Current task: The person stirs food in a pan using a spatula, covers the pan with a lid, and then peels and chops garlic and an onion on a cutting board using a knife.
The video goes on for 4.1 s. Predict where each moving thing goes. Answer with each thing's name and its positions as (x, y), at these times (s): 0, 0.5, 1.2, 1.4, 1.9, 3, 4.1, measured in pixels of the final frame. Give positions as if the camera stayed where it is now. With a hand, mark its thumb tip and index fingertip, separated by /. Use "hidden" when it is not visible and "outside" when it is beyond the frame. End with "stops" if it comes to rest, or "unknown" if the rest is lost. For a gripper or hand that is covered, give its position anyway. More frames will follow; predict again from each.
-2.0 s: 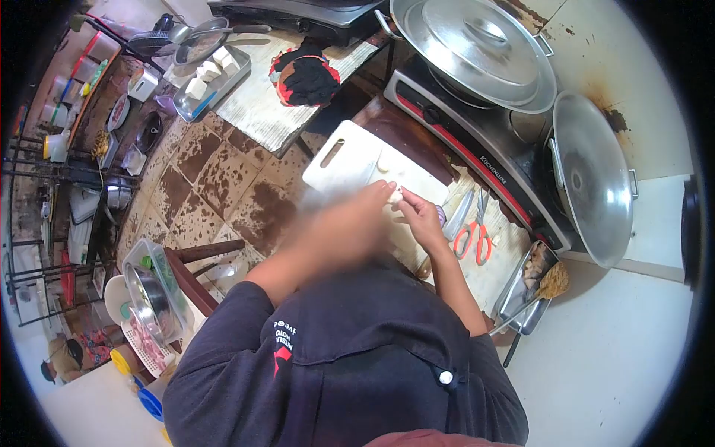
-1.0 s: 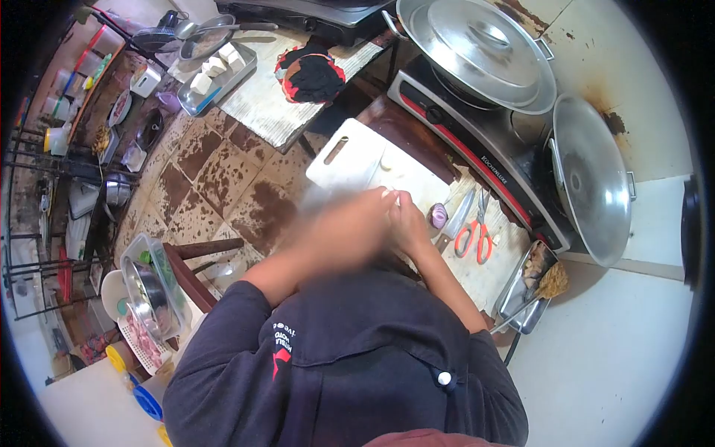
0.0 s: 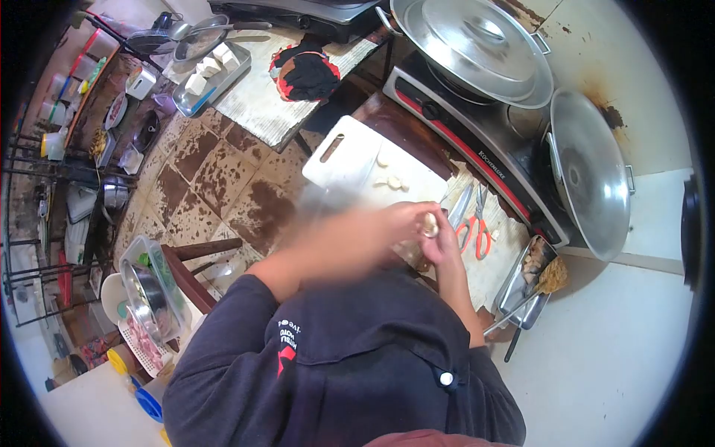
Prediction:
steel cleaver: (355, 177) (351, 180) (313, 205) (348, 193) (351, 195) (363, 180) (368, 184)
partial garlic bulb: (429, 225) hidden hidden hidden hidden hidden (474, 284)
garlic cloves: (389, 172) (389, 172) (345, 165) hidden hidden hidden (356, 153)
left hand: (396, 236)/(395, 225) (329, 216)/(312, 196) (323, 226)/(314, 228) (331, 217)/(320, 220) (328, 225)/(318, 230) (326, 215)/(314, 222) (344, 210)/(328, 213)
right hand: (439, 209)/(426, 208) (453, 224)/(460, 213) (374, 180)/(376, 162) (361, 145)/(368, 117) (339, 153)/(350, 125) (352, 101)/(365, 73) (377, 126)/(414, 104)

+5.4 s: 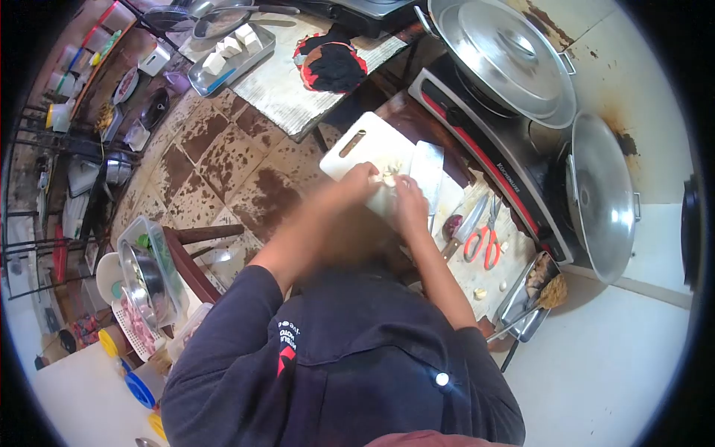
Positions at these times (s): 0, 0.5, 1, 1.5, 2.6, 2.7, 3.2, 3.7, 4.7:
garlic cloves: (387, 178) (389, 175) (392, 176) (395, 176) (397, 178) (397, 178) (395, 179) (393, 174) (402, 169)
left hand: (378, 185)/(375, 174) (386, 178)/(389, 179) (411, 172)/(420, 174) (388, 179)/(394, 171) (392, 179)/(397, 173) (387, 181)/(392, 173) (394, 180)/(397, 176) (381, 181)/(386, 174) (398, 167)/(399, 168)
right hand: (395, 198)/(396, 176) (391, 181)/(394, 172) (392, 186)/(389, 188) (406, 178)/(403, 178) (421, 178)/(420, 174) (429, 180)/(426, 175) (399, 183)/(402, 176) (448, 185)/(446, 186) (408, 172)/(405, 174)

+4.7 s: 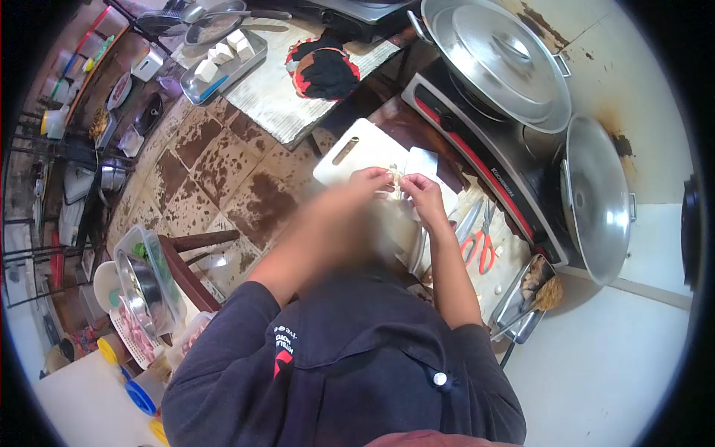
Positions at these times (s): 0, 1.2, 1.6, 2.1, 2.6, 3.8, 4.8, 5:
garlic cloves: (395, 179) (380, 179) (376, 177) (400, 190) (400, 190) (408, 191) (407, 184) (408, 184)
left hand: (391, 176)/(393, 176) (372, 171)/(377, 170) (372, 171)/(367, 171) (393, 189)/(394, 188) (377, 208)/(379, 207) (387, 196)/(388, 195) (407, 189)/(402, 188) (410, 192)/(405, 191)
right hand: (401, 181)/(398, 182) (441, 195)/(440, 191) (412, 201)/(415, 192) (403, 193)/(404, 191) (408, 194)/(410, 185) (416, 186)/(410, 187) (411, 186)/(411, 180) (410, 187)/(409, 180)

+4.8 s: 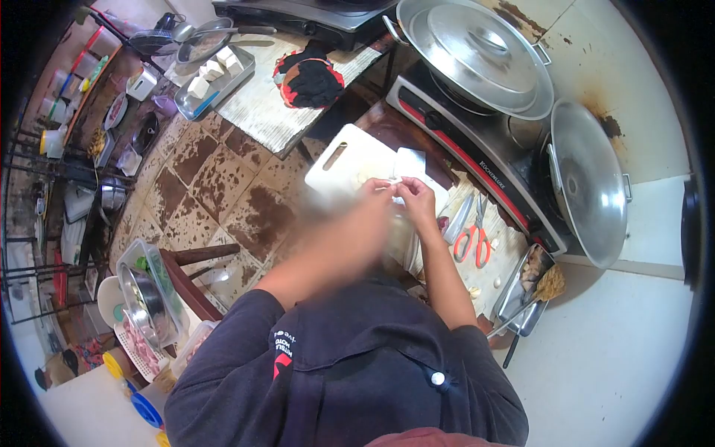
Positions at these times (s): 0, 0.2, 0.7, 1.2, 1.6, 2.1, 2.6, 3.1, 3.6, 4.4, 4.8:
garlic cloves: (394, 182) (395, 182) (396, 185) (393, 181) (396, 185) (393, 186) (397, 181) (392, 186) (395, 182) (396, 194) (371, 182)
left hand: (395, 187)/(390, 186) (397, 189)/(393, 189) (388, 190)/(386, 184) (391, 184)/(388, 179) (389, 185)/(390, 181) (387, 181)/(392, 187) (395, 187)/(394, 182) (376, 179)/(379, 178) (378, 189)/(380, 188) (389, 196)/(390, 197) (368, 184)/(366, 179)
right hand: (398, 184)/(399, 179) (397, 184)/(397, 178) (405, 182)/(403, 175) (398, 183)/(396, 181) (402, 182)/(398, 186) (404, 184)/(400, 185) (399, 182)/(397, 185) (397, 190)/(399, 189) (397, 187)/(403, 182) (417, 179)/(416, 180) (430, 195)/(433, 193)

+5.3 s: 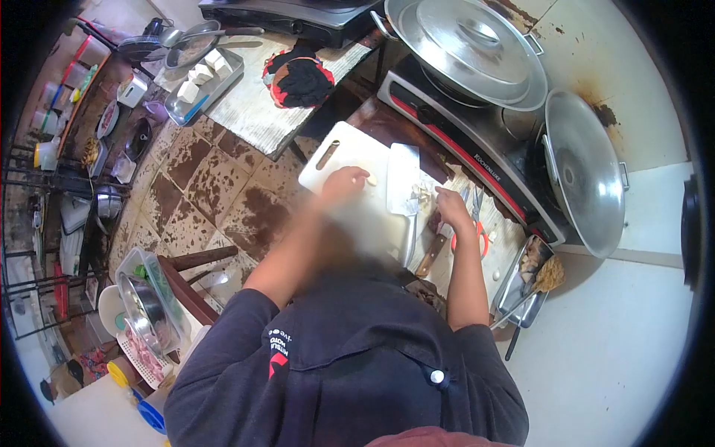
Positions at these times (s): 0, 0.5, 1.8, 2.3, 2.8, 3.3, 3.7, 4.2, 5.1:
steel cleaver: (403, 179) (403, 179) (424, 189) (375, 181) (360, 176) (362, 173) (350, 162) (347, 158) (350, 170)
left hand: (364, 178)/(366, 176) (353, 180)/(342, 169) (375, 180)/(374, 167) (369, 188)/(368, 180) (365, 194)/(364, 185) (369, 200)/(365, 184) (361, 200)/(358, 188) (358, 198)/(357, 190) (350, 213)/(347, 209)
right hand: (438, 195)/(435, 193) (418, 213)/(427, 205) (426, 227)/(430, 218) (390, 219)/(394, 212) (380, 209)/(384, 203) (385, 211)/(389, 208) (377, 201)/(379, 196) (375, 195)/(378, 188) (383, 211)/(383, 202)

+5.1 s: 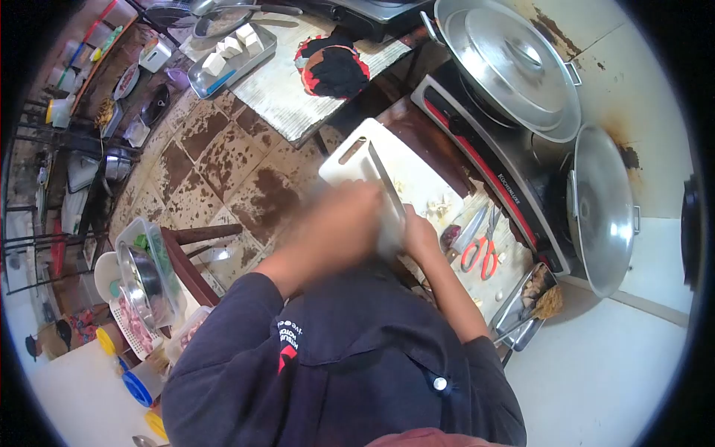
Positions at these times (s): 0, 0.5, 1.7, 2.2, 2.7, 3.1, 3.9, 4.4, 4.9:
steel cleaver: (382, 177) (382, 184) (378, 166) (410, 171) (391, 161) (396, 183) (402, 174) (431, 204) (502, 229)
left hand: (367, 214)/(365, 209) (376, 201)/(370, 195) (375, 204)/(374, 195) (384, 204)/(376, 170) (391, 206)/(392, 183) (373, 211)/(371, 183) (388, 195)/(394, 173) (394, 196)/(393, 177) (441, 208)/(439, 201)
right hand: (402, 218)/(404, 209) (405, 221)/(406, 215) (395, 202)/(398, 197) (413, 214)/(419, 206) (399, 202)/(405, 194) (399, 221)/(407, 204) (403, 211)/(411, 202) (430, 248)/(441, 234) (474, 272)/(484, 260)

